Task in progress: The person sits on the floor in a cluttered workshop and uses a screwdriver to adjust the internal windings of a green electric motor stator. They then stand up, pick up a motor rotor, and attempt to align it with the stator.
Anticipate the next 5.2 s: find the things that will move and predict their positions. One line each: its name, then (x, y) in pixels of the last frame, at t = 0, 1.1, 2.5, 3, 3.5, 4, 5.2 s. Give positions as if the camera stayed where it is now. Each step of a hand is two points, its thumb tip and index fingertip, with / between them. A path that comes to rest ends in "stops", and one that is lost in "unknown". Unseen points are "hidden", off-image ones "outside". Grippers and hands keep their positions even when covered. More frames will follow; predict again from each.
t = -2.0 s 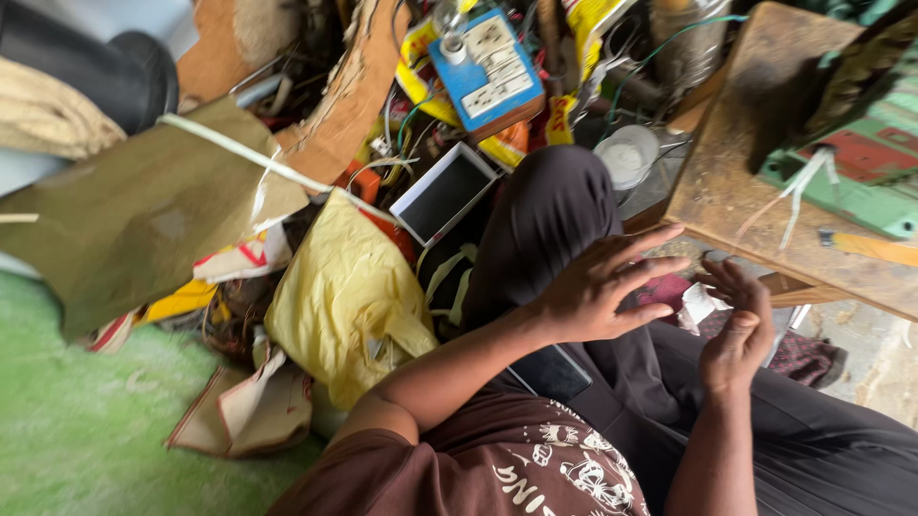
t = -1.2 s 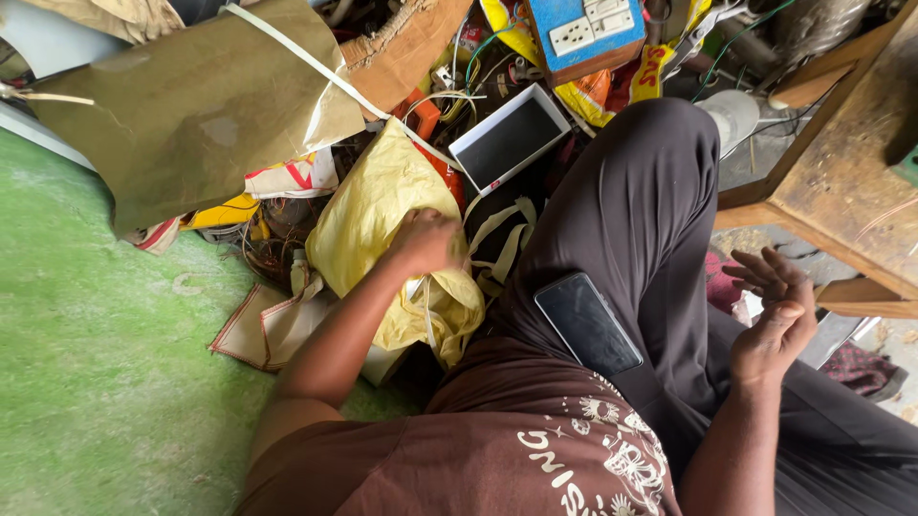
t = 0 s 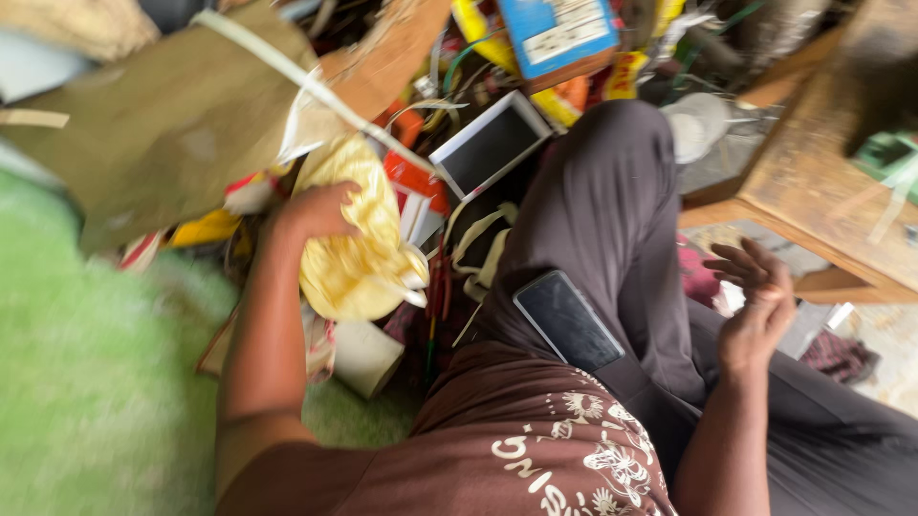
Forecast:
yellow plastic bag: (359, 236) (372, 190) stops
green electric motor stator: (892, 161) (892, 161) (892, 161) (892, 161) outside outside outside
left hand: (362, 229)/(362, 183) (625, 374)/(603, 242) (606, 298)/(623, 223) (700, 300)/(731, 192) outside (881, 176)/outside outside
right hand: (769, 289)/(743, 245) (671, 369)/(652, 246) (621, 307)/(646, 223) (747, 303)/(821, 225) outside outside outside

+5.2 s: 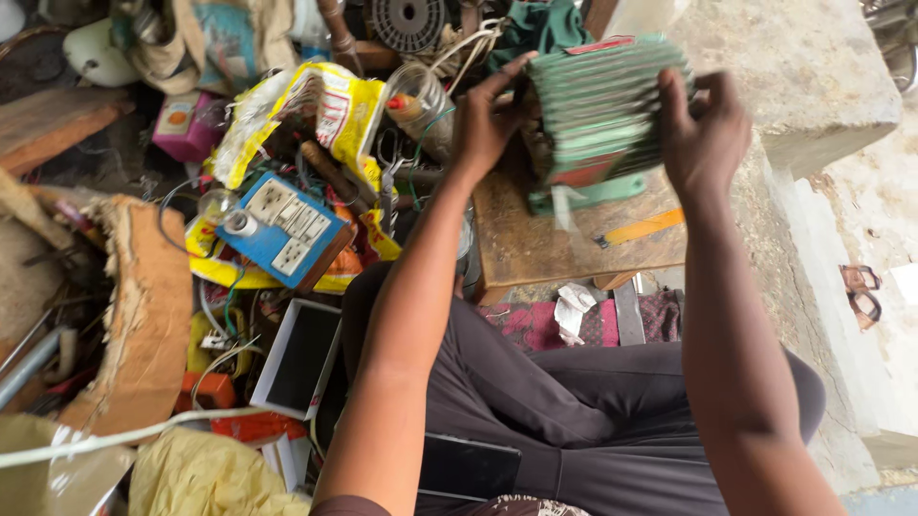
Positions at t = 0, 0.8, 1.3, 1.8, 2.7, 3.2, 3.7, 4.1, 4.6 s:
green electric motor stator: (602, 118) (575, 169) (601, 135) (582, 118) (591, 116) (589, 113) (575, 121) (570, 125) (566, 117)
left hand: (536, 108)/(530, 55) (527, 142)/(534, 161) (550, 48)/(570, 40) (552, 39)/(567, 26) (579, 36)/(598, 34) (575, 36)/(586, 31) (545, 63)/(551, 92) (543, 68)/(546, 101) (546, 62)/(551, 94)
right hand: (668, 69)/(689, 90) (655, 243)/(659, 233) (622, 243)/(642, 211) (659, 221)/(699, 176) (693, 211)/(735, 163) (653, 235)/(682, 196) (640, 231)/(653, 213) (640, 230)/(650, 213) (700, 218)/(709, 213)

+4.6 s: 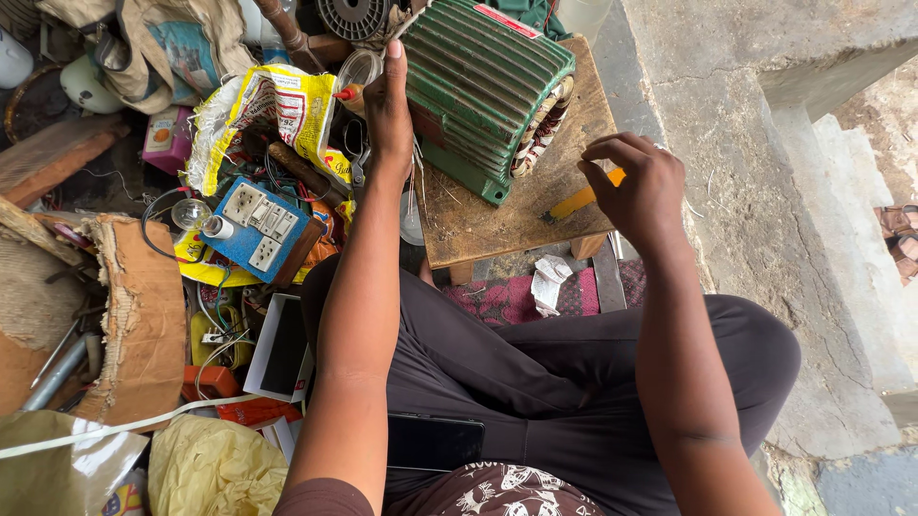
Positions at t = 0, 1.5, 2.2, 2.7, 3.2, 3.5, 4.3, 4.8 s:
green electric motor stator: (488, 95) (416, 177) stops
yellow-handled screwdriver: hidden hidden hidden hidden hidden hidden (35, 396) (592, 238)
left hand: (389, 50)/(421, 78) (162, 395)/(121, 352) outside outside outside outside (47, 413)/(97, 385) (459, 165)/(468, 149)
right hand: (583, 162)/(589, 156) (217, 369)/(185, 298) (191, 508)/(189, 475) outside outside (71, 505)/(99, 502) (217, 367)/(184, 341) (587, 263)/(605, 237)

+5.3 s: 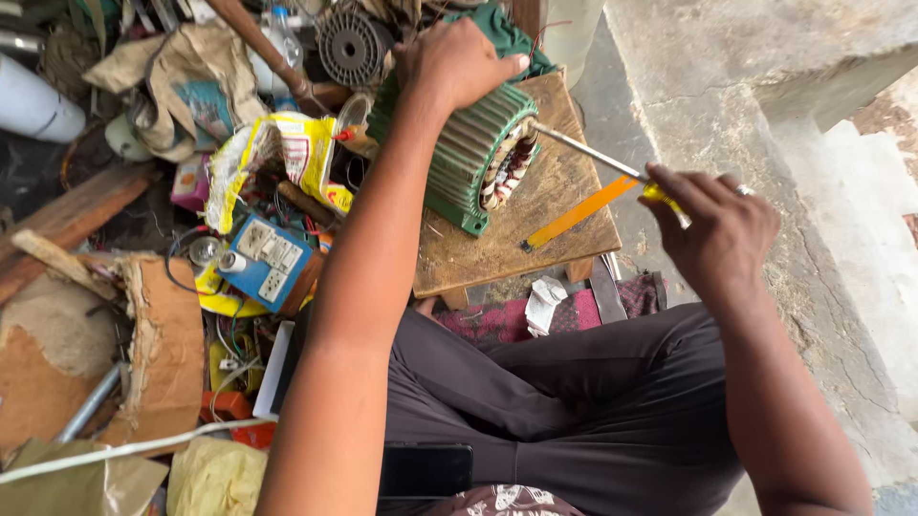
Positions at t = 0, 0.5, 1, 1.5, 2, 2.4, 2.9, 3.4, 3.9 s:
green electric motor stator: (462, 146) (472, 153) (478, 152) (470, 152) (473, 147) (456, 132) (498, 193) (490, 160) (494, 150)
yellow-handled screwdriver: (634, 175) (653, 162) (615, 180) (610, 177) (688, 178) (562, 83) (611, 159) (517, 77) (493, 66)
left hand: (521, 68)/(491, 71) (532, 72)/(497, 73) (535, 70)/(499, 65) (524, 70)/(491, 70) (453, 48)/(441, 49) (371, 111)/(396, 123) (398, 168)/(433, 163) (420, 135)/(438, 87) (440, 151)/(437, 113)
right hand: (643, 201)/(649, 180) (658, 178)/(658, 157) (631, 213)/(629, 186) (629, 206)/(629, 181) (677, 201)/(690, 181) (534, 147)/(538, 98) (584, 191)/(584, 149) (504, 119)/(540, 78) (489, 116)/(519, 80)

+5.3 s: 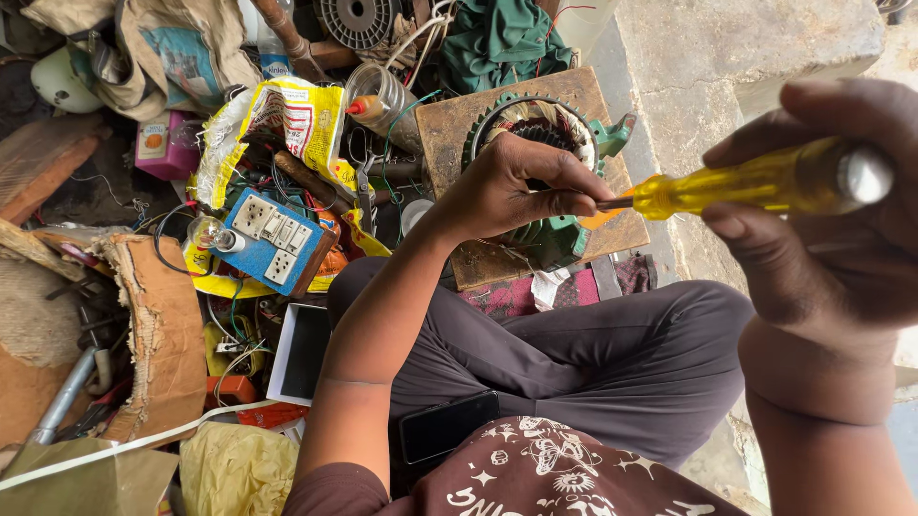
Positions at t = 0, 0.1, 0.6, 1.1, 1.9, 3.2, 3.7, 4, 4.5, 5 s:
green electric motor stator: (538, 169) (538, 169) (538, 169) (538, 169) (538, 169) (566, 169) (553, 171) stops
yellow-handled screwdriver: (674, 195) (662, 207) (653, 260) (639, 135) (655, 108) (717, 114) (755, 142) (740, 141) (718, 121) (722, 101)
left hand: (589, 215)/(603, 197) (586, 216)/(601, 204) (597, 254)/(608, 247) (589, 210)/(603, 199) (601, 205)/(609, 194) (597, 229)/(590, 213) (586, 209)/(577, 201) (586, 215)/(577, 207) (591, 218)/(583, 208) (589, 222)/(578, 216)
right hand: (699, 204)/(801, 119) (685, 232)/(782, 142) (648, 286)/(726, 215) (661, 114)/(735, 2) (689, 48)/outside (799, 90)/outside outside/(883, 65) outside/(875, 76) (876, 121)/(719, 105) outside/(727, 71)

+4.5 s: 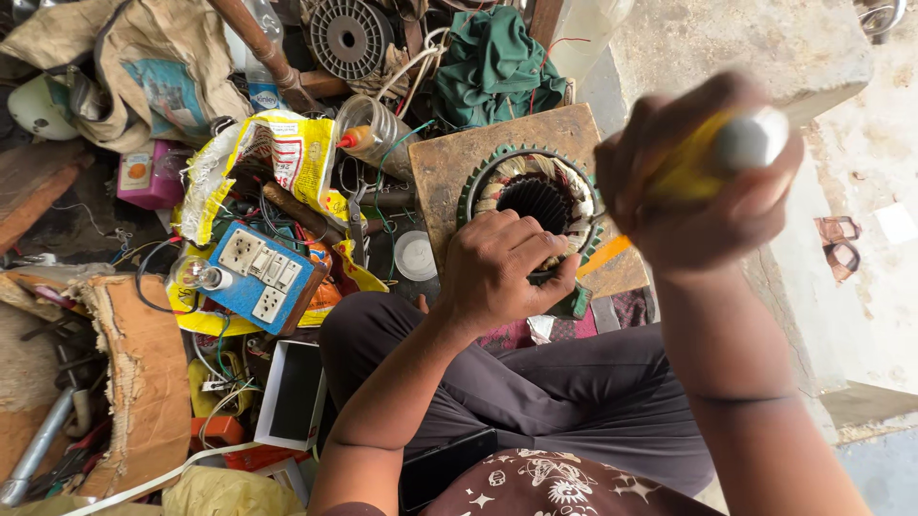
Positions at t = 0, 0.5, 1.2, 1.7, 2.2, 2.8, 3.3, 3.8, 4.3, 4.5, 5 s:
green electric motor stator: (531, 211) (530, 216) (525, 221) (528, 226) (527, 226) (521, 226) (522, 223) (520, 226) (527, 231) (528, 229) (523, 240)
yellow-handled screwdriver: (677, 175) (678, 158) (706, 166) (681, 129) (638, 196) (698, 135) (665, 180) (695, 141) (653, 93) (655, 96) (665, 128)
left hand: (570, 256)/(561, 247) (568, 259)/(557, 254) (575, 268)/(563, 245) (574, 275)/(564, 245) (576, 274)/(566, 249) (572, 271)/(560, 249) (574, 268)/(562, 245) (573, 270)/(559, 250) (577, 279)/(565, 256) (584, 275)/(566, 253) (576, 282)/(561, 258)
right hand: (816, 184)/(680, 157) (862, 143)/(683, 128) outside/(762, 127) outside/(718, 120) (742, 219)/(602, 200) outside/(759, 92) (879, 195)/(655, 184) outside/(772, 101) outside/(700, 28) (838, 38)/(655, 127) (890, 82)/(703, 90)

